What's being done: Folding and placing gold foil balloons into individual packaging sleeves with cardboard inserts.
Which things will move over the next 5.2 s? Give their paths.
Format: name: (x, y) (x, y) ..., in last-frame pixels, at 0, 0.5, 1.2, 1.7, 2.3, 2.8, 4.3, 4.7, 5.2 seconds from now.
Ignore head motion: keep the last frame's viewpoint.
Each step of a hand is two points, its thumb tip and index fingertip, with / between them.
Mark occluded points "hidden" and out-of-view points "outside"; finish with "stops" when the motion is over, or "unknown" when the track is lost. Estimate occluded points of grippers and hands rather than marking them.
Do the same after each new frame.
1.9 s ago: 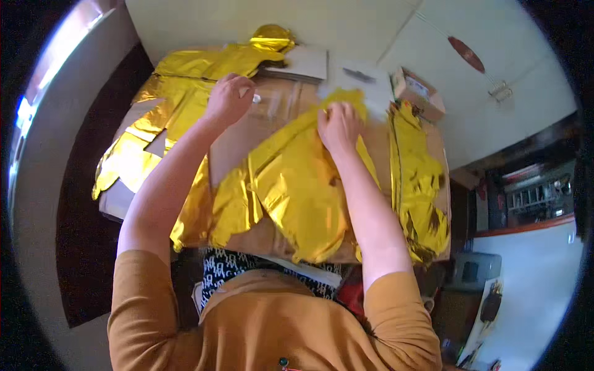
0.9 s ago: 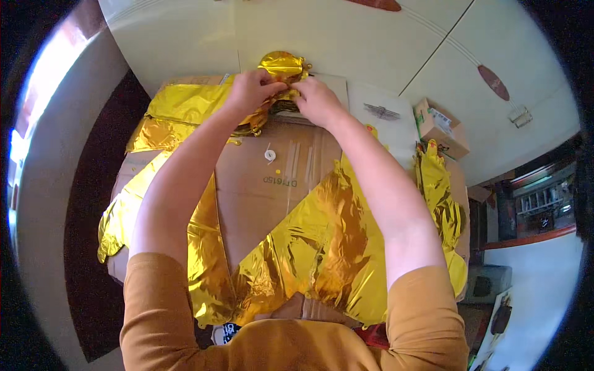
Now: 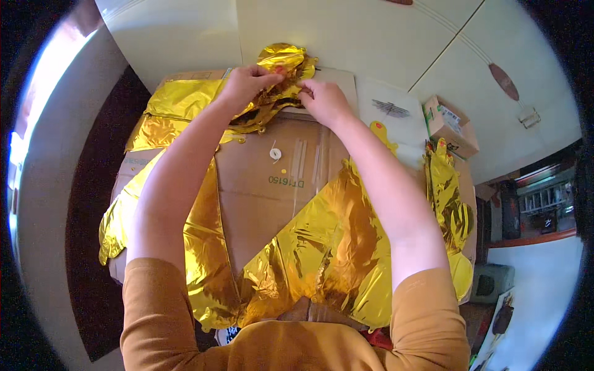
gold foil letter balloon: (232, 95) (209, 56) (74, 131) (344, 284) (533, 170) (367, 254) (360, 281) (366, 301) (366, 301)
left hand: (279, 77)/(270, 82) (213, 20)/(206, 24) unknown
right hand: (298, 93)/(301, 87) (269, 106)/(277, 83) (303, 54)/(325, 45) (424, 227)/(404, 149) unknown

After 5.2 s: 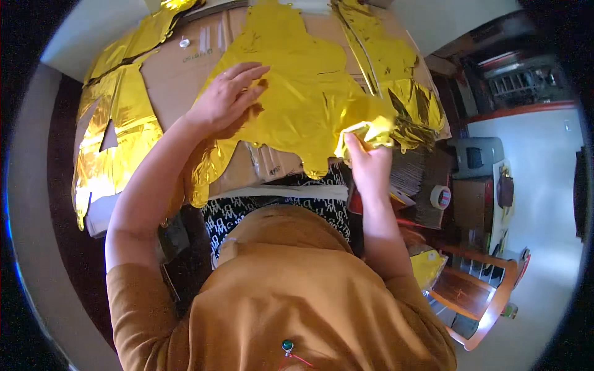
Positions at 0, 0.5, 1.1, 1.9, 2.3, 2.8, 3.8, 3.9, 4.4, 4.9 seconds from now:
large gold foil letter balloon: (266, 93) (266, 93) (266, 93) (266, 93) (266, 93) (266, 93) (266, 93) (266, 93) (330, 91) (325, 88)
gold foil letter balloon: (292, 102) (292, 114) (294, 110) (277, 107) stops
left hand: (257, 94)/(263, 74) (264, 105)/(272, 85) (266, 126)/(274, 96) (263, 123)/(277, 94) (264, 124)/(276, 94) (303, 128)/(317, 105) (301, 99)/(306, 83) (293, 80)/(295, 66) (289, 79)/(291, 61) (289, 78)/(292, 60)
right hand: (348, 133)/(351, 131) (347, 150)/(348, 145) (344, 153)/(347, 152) (317, 142)/(316, 119) (317, 145)/(313, 120) (314, 153)/(314, 121) (330, 172)/(321, 160) (332, 172)/(321, 160) (332, 61)/(349, 52) (325, 63)/(337, 60)

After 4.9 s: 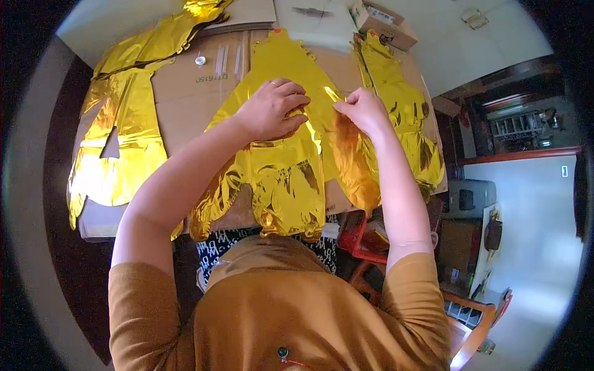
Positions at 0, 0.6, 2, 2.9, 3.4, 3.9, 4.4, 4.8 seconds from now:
large gold foil letter balloon: (334, 130) (329, 149) (340, 166) stops
left hand: (301, 118)/(307, 99) (297, 113)/(301, 98) (309, 100)/(317, 87) (216, 155)/(219, 124) (209, 180)/(205, 145) (248, 147)/(249, 108) (275, 143)/(279, 101) (300, 166)/(302, 115)
right hand: (339, 104)/(350, 103) (306, 106)/(309, 79) (306, 128)/(312, 96) (319, 121)/(311, 99) (316, 117)/(308, 96) (317, 117)/(308, 96) (316, 119)/(306, 98) (335, 114)/(338, 91)

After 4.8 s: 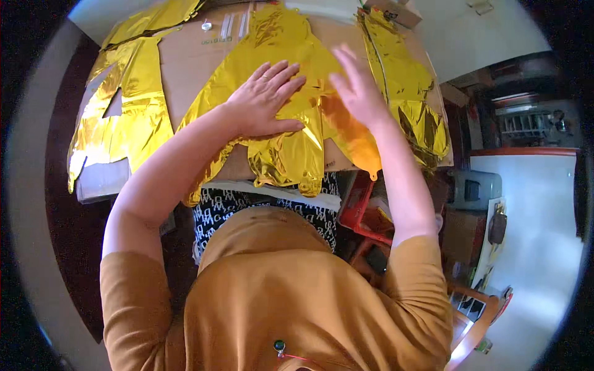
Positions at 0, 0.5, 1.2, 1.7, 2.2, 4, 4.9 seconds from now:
large gold foil letter balloon: (342, 125) (342, 113) (280, 106) (275, 109) (275, 109) (278, 103) (279, 96)
gold foil letter balloon: (278, 111) (278, 111) (279, 116) (275, 114) (275, 114) (278, 103) (279, 96)
left hand: (298, 124)/(301, 75) (296, 124)/(299, 75) (281, 126)/(294, 74) (269, 90)/(281, 48) (302, 64)/(310, 46) (237, 115)/(239, 100) (253, 119)/(261, 85)
right hand: (334, 73)/(336, 51) (362, 151)/(379, 160) (332, 90)/(334, 73) (299, 113)/(305, 77) (298, 116)/(306, 79) (292, 126)/(294, 85) (258, 155)/(250, 127)

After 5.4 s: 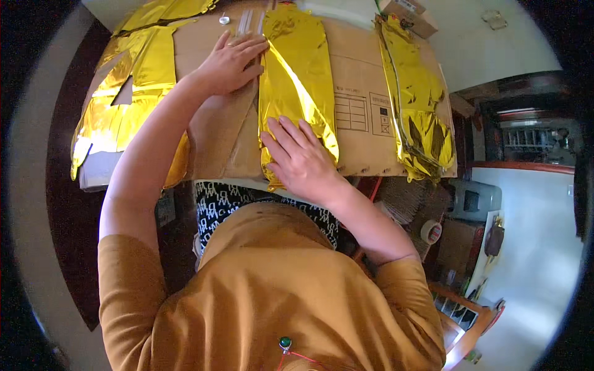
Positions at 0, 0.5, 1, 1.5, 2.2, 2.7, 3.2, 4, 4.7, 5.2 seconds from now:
left hand: (259, 67)/(266, 43) (269, 66)/(266, 43) (270, 66)/(269, 40) (286, 90)/(279, 52) (299, 125)/(289, 78) (285, 76)/(275, 42) (302, 120)/(291, 71) (290, 96)/(293, 61) (264, 28)/(264, 20) (264, 31)/(265, 22)
right hand: (271, 165)/(266, 136) (272, 169)/(265, 139) (277, 180)/(269, 141) (297, 123)/(307, 89) (302, 112)/(319, 73) (295, 135)/(311, 95) (301, 125)/(313, 94) outside outside/(307, 1) outside

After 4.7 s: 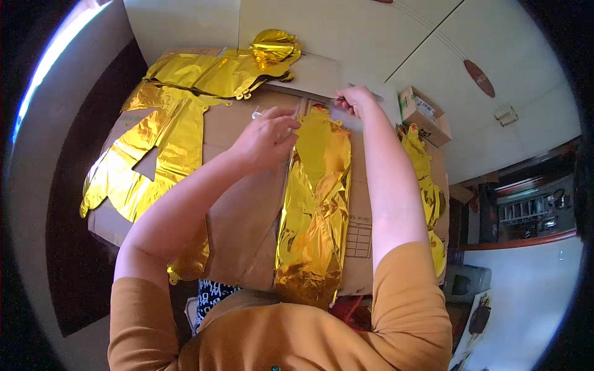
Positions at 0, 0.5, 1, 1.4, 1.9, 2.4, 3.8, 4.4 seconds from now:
large gold foil letter balloon: (316, 204) (316, 204) (316, 204) (316, 204) (315, 242) (307, 280) (311, 247) (314, 240)
gold foil letter balloon: (316, 204) (316, 204) (316, 204) (316, 204) (315, 242) (307, 280) (311, 247) (314, 240)
FALL printed cardboard insert: (314, 76) (313, 73) (358, 140) (318, 213) (318, 213) (312, 254) (304, 239) (310, 234)
left hand: (294, 138)/(295, 126) (293, 142)/(295, 130) (297, 112)/(305, 113) (270, 201)/(272, 180) (284, 291)/(306, 270) (277, 312)/(296, 302) (274, 270)/(278, 254) (309, 299)/(324, 264)
right hand: (332, 90)/(335, 97) (342, 87)/(345, 94) (404, 158)/(405, 152) (287, 228)/(291, 224) (353, 244)/(343, 235) (346, 284)/(334, 272) (334, 275)/(345, 270) (333, 268)/(355, 235)

